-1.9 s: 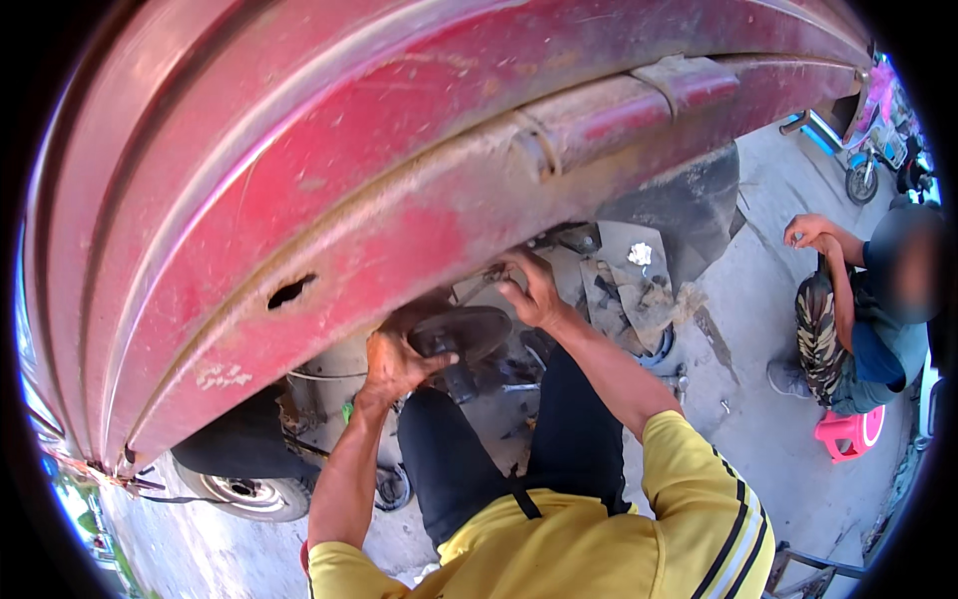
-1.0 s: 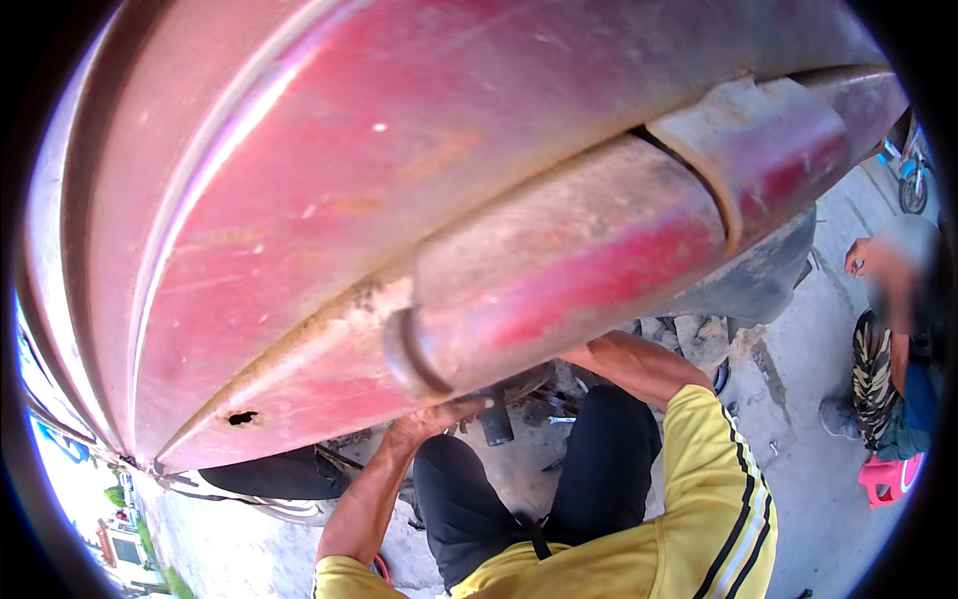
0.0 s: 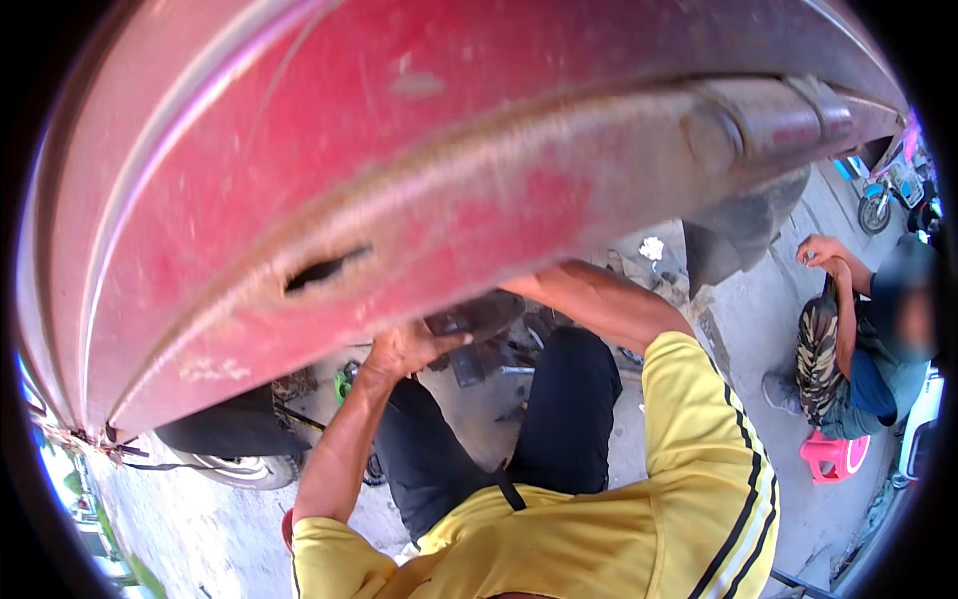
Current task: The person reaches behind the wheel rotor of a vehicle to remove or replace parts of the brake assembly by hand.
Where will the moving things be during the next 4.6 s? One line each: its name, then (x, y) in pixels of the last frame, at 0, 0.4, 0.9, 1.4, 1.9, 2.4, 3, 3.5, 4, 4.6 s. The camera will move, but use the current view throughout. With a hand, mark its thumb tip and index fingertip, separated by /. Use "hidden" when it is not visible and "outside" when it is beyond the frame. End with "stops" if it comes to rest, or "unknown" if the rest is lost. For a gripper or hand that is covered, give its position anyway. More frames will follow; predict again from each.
silver combination wrench: hidden hidden hidden hidden (538, 301) (537, 298) (502, 287) hidden hidden hidden
left hand: (472, 342)/(447, 304) (468, 331)/(441, 291) (467, 333)/(437, 286) (467, 337)/(441, 296) (461, 334)/(435, 292) (467, 338)/(439, 295) (456, 339)/(436, 295) (466, 333)/(439, 284) (469, 331)/(444, 298) (463, 330)/(442, 289)
right hand: (400, 297)/(393, 271) (381, 250)/(387, 227) (405, 252)/(403, 242) (461, 249)/(473, 235) (459, 246)/(471, 243) (462, 249)/(474, 243) (490, 267)/(485, 273) (481, 250)/(492, 237) (428, 255)/(425, 241) (461, 250)/(477, 238)

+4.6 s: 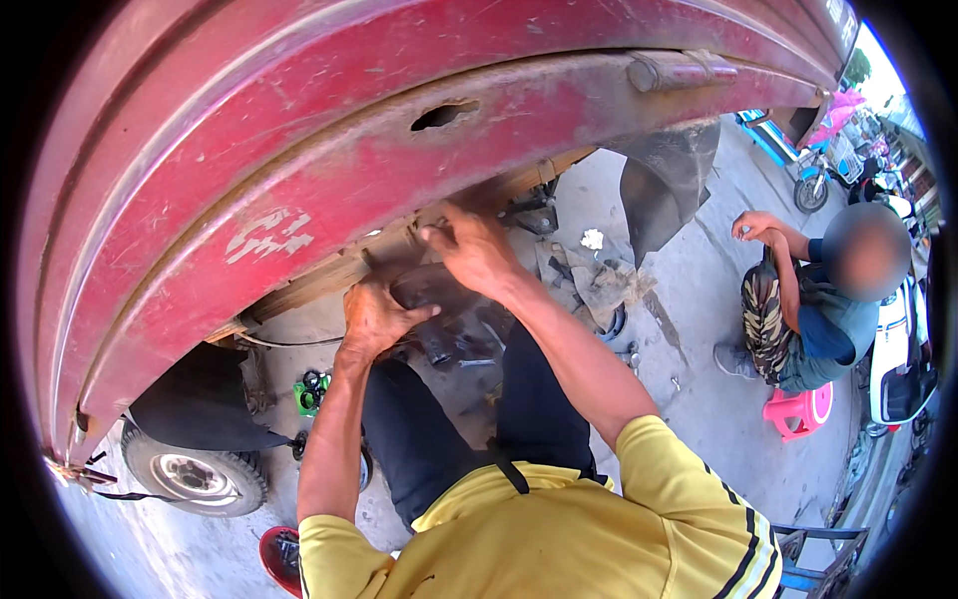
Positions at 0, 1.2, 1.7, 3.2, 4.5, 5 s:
right hand: (430, 233)/(444, 223) (390, 255)/(380, 228) (464, 263)/(458, 262) (377, 241)/(369, 223) (443, 218)/(453, 205) (443, 230)/(457, 215)

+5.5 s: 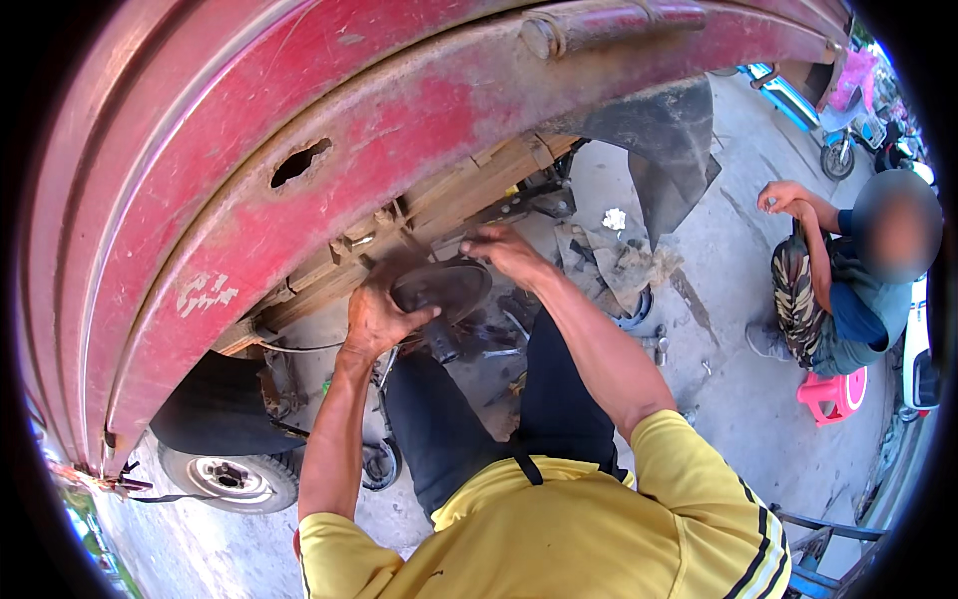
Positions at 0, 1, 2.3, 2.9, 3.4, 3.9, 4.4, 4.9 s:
silver combination wrench: (479, 259) hidden (483, 261) (492, 265) (501, 270) (485, 259) (499, 268) hidden
right hand: (463, 250)/(459, 241) (439, 232)/(419, 214) (477, 251)/(469, 255) (418, 231)/(419, 230) (438, 227)/(451, 207) (474, 248)/(468, 248) (434, 234)/(446, 223) (398, 245)/(400, 240)

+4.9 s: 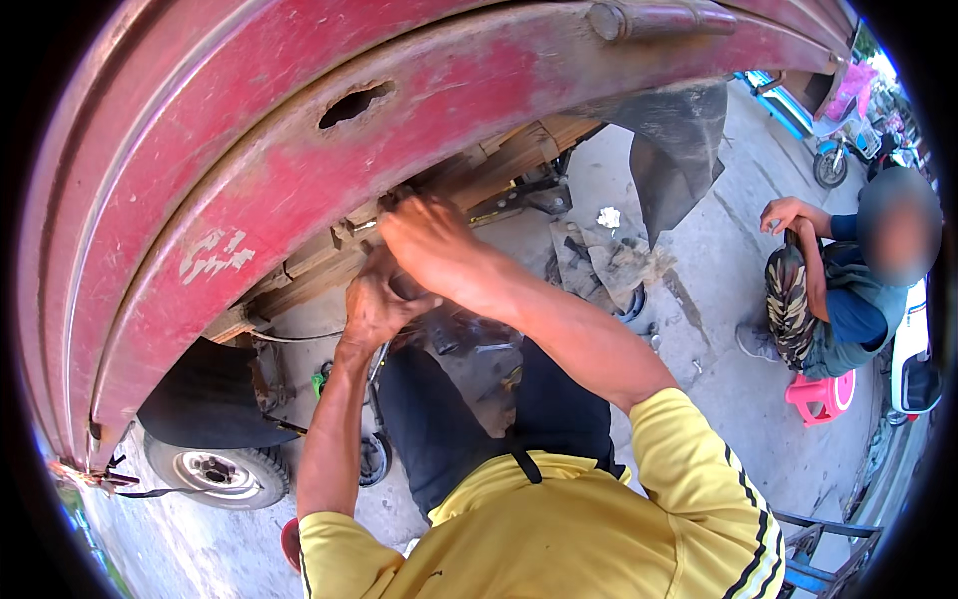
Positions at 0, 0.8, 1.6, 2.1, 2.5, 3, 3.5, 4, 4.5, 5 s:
right hand: (398, 235)/(400, 230) (387, 239)/(379, 230) (375, 239)/(375, 220) (447, 210)/(451, 204) (465, 232)/(464, 234) (469, 250)/(460, 250) (423, 212)/(429, 200) (373, 237)/(365, 224) (458, 239)/(454, 233) (475, 255)/(461, 251)

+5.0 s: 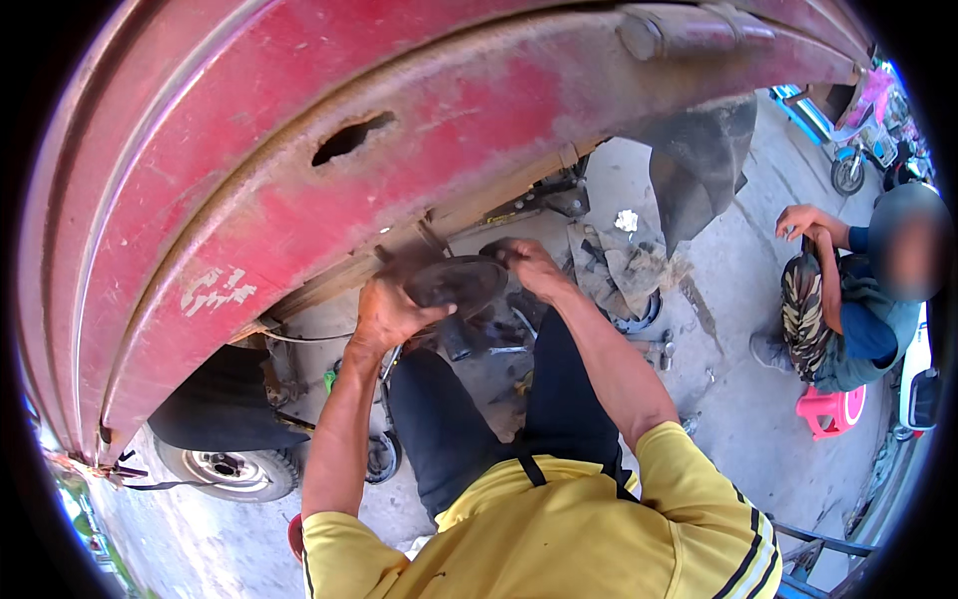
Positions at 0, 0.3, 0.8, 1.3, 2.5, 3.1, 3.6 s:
silver combination wrench: (506, 261) (509, 256) (539, 266) (539, 266) (519, 274) (489, 211) (501, 204)
long steel spanner: (392, 361) (404, 354) (421, 346) (432, 342) hidden hidden hidden
left hand: (446, 309)/(427, 267) (448, 305)/(431, 262) (426, 257)/(431, 263) (459, 268)/(457, 268) (450, 303)/(427, 260) (469, 293)/(446, 270) (475, 296)/(449, 283)
right hand: (495, 257)/(481, 252) (526, 249)/(518, 246) (446, 323)/(453, 292) (434, 311)/(442, 292) (465, 230)/(458, 211) (454, 203)/(455, 191) (467, 197)/(473, 186)

